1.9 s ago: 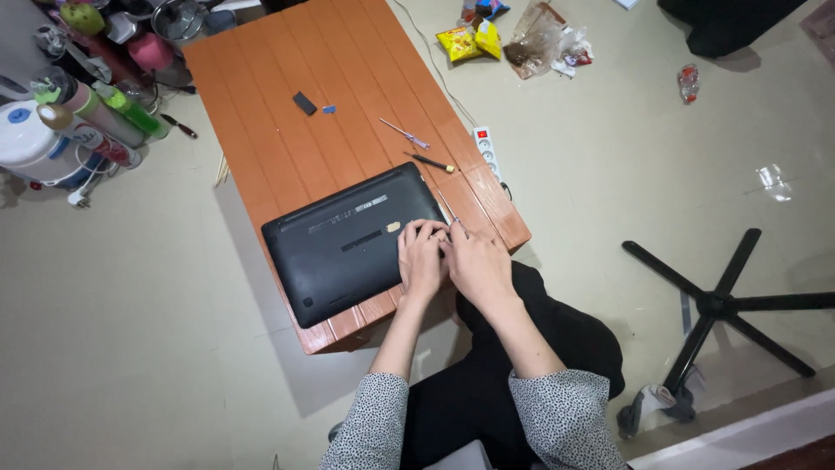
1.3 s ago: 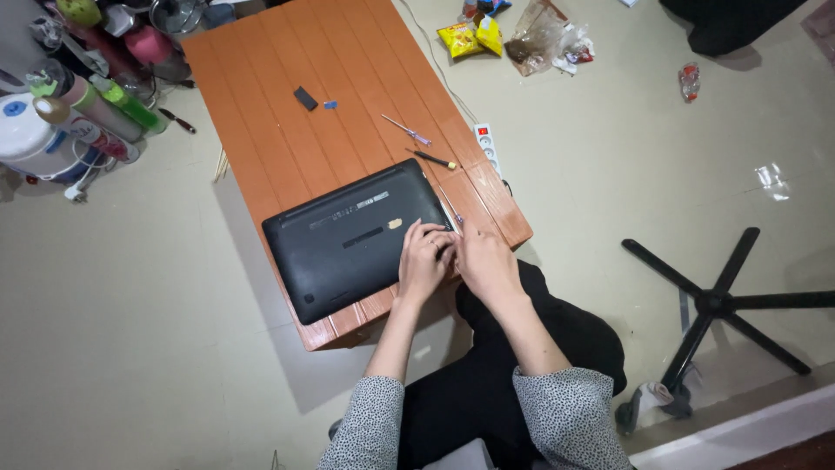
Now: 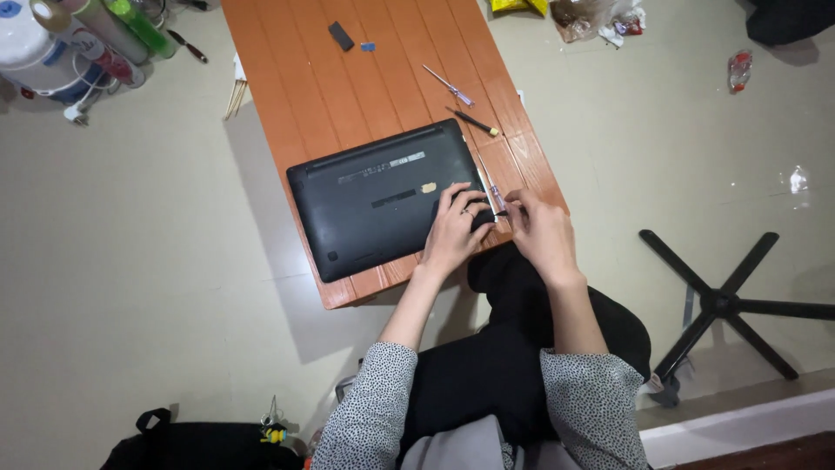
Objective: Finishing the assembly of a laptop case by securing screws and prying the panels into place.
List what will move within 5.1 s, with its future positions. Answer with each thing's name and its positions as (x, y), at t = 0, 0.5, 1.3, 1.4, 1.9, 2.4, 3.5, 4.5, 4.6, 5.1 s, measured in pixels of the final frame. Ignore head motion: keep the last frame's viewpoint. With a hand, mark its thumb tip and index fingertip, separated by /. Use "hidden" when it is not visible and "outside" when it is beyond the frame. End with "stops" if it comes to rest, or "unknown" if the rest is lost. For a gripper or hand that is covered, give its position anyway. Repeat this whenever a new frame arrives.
dark-handled screwdriver: (506, 213) (502, 212) (510, 209) (511, 206) (508, 188) (454, 196) (462, 194) stops
left hand: (493, 227)/(488, 209) (491, 226)/(489, 214) (483, 210)/(479, 207) (480, 210)/(479, 207) (282, 249)/(276, 245) (309, 268)/(313, 270) (322, 280)/(318, 277) (321, 276)/(314, 272) (320, 277)/(305, 269) (323, 273)/(314, 267)
right hand: (513, 211)/(511, 203) (505, 214)/(493, 207) (509, 210)/(508, 194) (510, 204)/(512, 186) (509, 179)/(515, 170) (449, 189)/(454, 171) (460, 185)/(463, 174) stops

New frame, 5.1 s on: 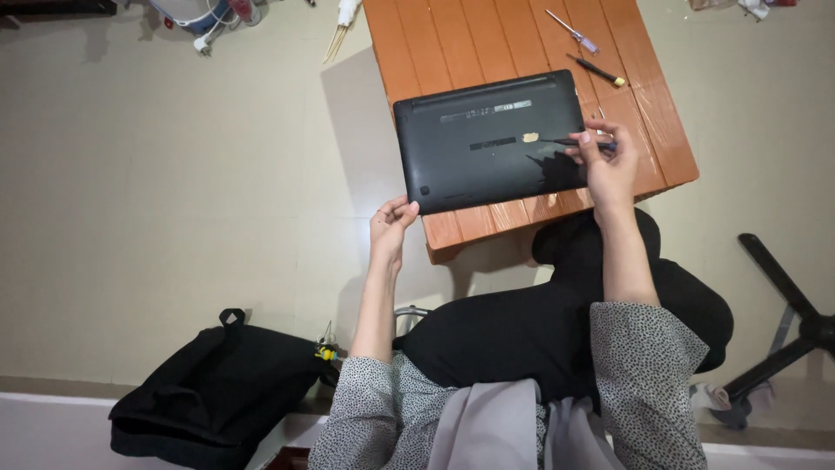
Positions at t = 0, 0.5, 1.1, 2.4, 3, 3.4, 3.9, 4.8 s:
dark-handled screwdriver: (579, 142) (584, 140) (583, 140) (585, 142) (585, 142) (587, 142) (593, 141) (597, 155)
left hand: (418, 203)/(408, 197) (430, 212)/(417, 209) (430, 212)/(425, 213) (429, 218)/(422, 207) (430, 217)/(423, 212) (428, 215)/(424, 210) (429, 216)/(426, 210) (495, 188)/(499, 184)
right hand: (586, 134)/(592, 121) (589, 131)/(595, 121) (590, 130)/(595, 120) (591, 130)/(597, 121) (591, 132)/(596, 122) (592, 131)/(598, 121) (597, 131)/(606, 121) (605, 140)/(611, 135)

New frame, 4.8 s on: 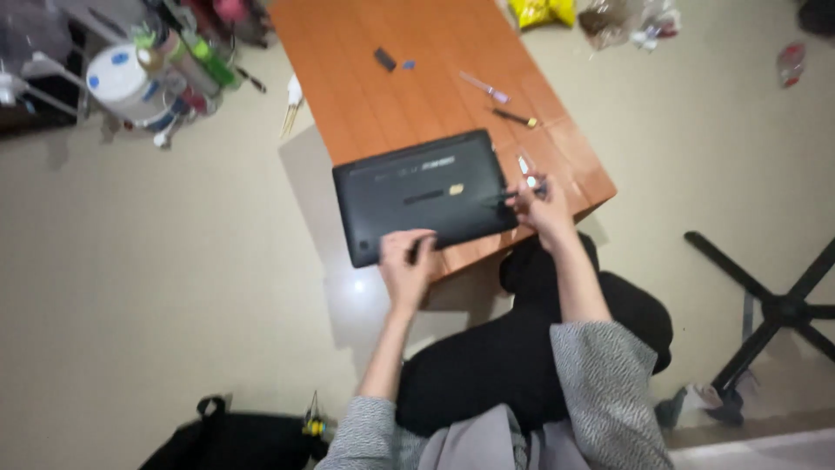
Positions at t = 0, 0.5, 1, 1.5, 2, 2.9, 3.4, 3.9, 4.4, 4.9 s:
dark-handled screwdriver: (521, 195) (554, 211) (538, 224) (537, 223) (538, 225) (532, 225) (531, 226) (534, 225) (533, 224) (541, 220)
left hand: (431, 241)/(434, 237) (504, 228)/(505, 200) (515, 223)/(505, 201) (514, 222)/(497, 194) (498, 222)/(494, 200) stops
right hand: (523, 181)/(528, 175) (552, 209)/(553, 190) (521, 228)/(522, 225) (515, 229)/(520, 224) (526, 232)/(526, 230) (523, 232)/(523, 231) (525, 233)/(526, 233) (523, 234)/(527, 234) (522, 233)/(525, 234) (522, 226)/(524, 227)

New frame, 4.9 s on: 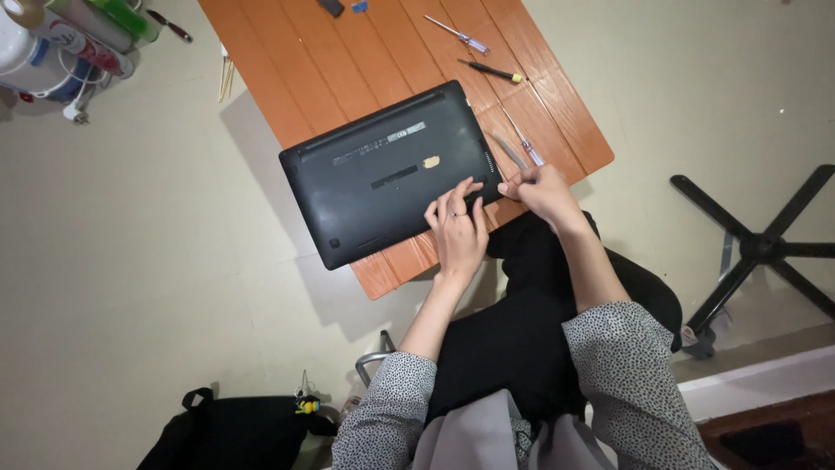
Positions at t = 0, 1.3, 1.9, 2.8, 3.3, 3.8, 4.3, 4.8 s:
left hand: (480, 199)/(472, 177) (491, 201)/(490, 186) (490, 202)/(490, 186) (504, 203)/(494, 187) (502, 194)/(499, 192) (504, 188)/(503, 187) (501, 182)/(509, 187) (504, 177)/(507, 177)
right hand: (504, 191)/(505, 192) (525, 192)/(528, 179) (526, 195)/(528, 184) (518, 182)/(532, 192) (506, 197)/(518, 176) (515, 187)/(515, 184) (513, 184)/(518, 182) (519, 189)/(518, 181)

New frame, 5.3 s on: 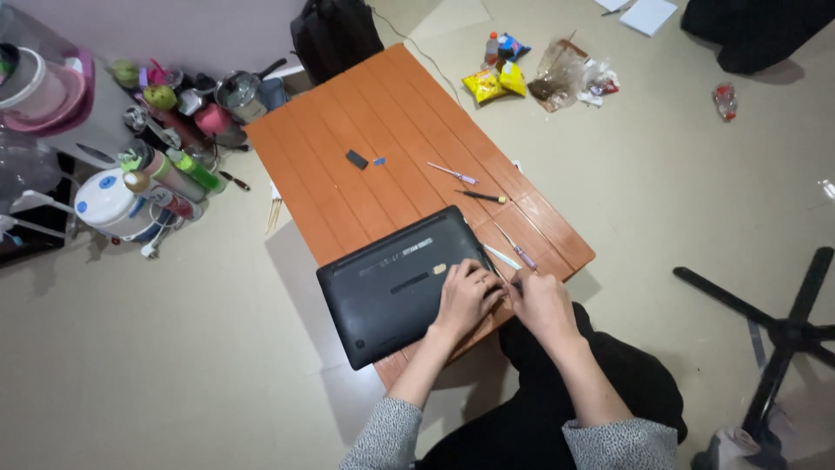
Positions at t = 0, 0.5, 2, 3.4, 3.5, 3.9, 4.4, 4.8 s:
black laptop: (408, 285) (410, 284) (400, 290) (389, 289) (390, 287) (391, 285) (393, 283) (400, 291)
dark-handled screwdriver: (514, 287) (516, 285) hidden hidden hidden (518, 285) (522, 282) (538, 239)
left hand: (502, 292)/(498, 286) (504, 290)/(503, 284) (419, 309)/(425, 297) (347, 356)/(328, 341) (349, 357)/(330, 342) (349, 357)/(330, 339) (346, 357)/(327, 339) (337, 358)/(324, 339)
right hand: (513, 292)/(514, 286) (511, 289)/(517, 287) (511, 295)/(506, 295) (518, 290)/(516, 291) (519, 289)/(519, 285) (508, 279)/(511, 290) (515, 288)/(523, 290) (537, 252)/(536, 238)

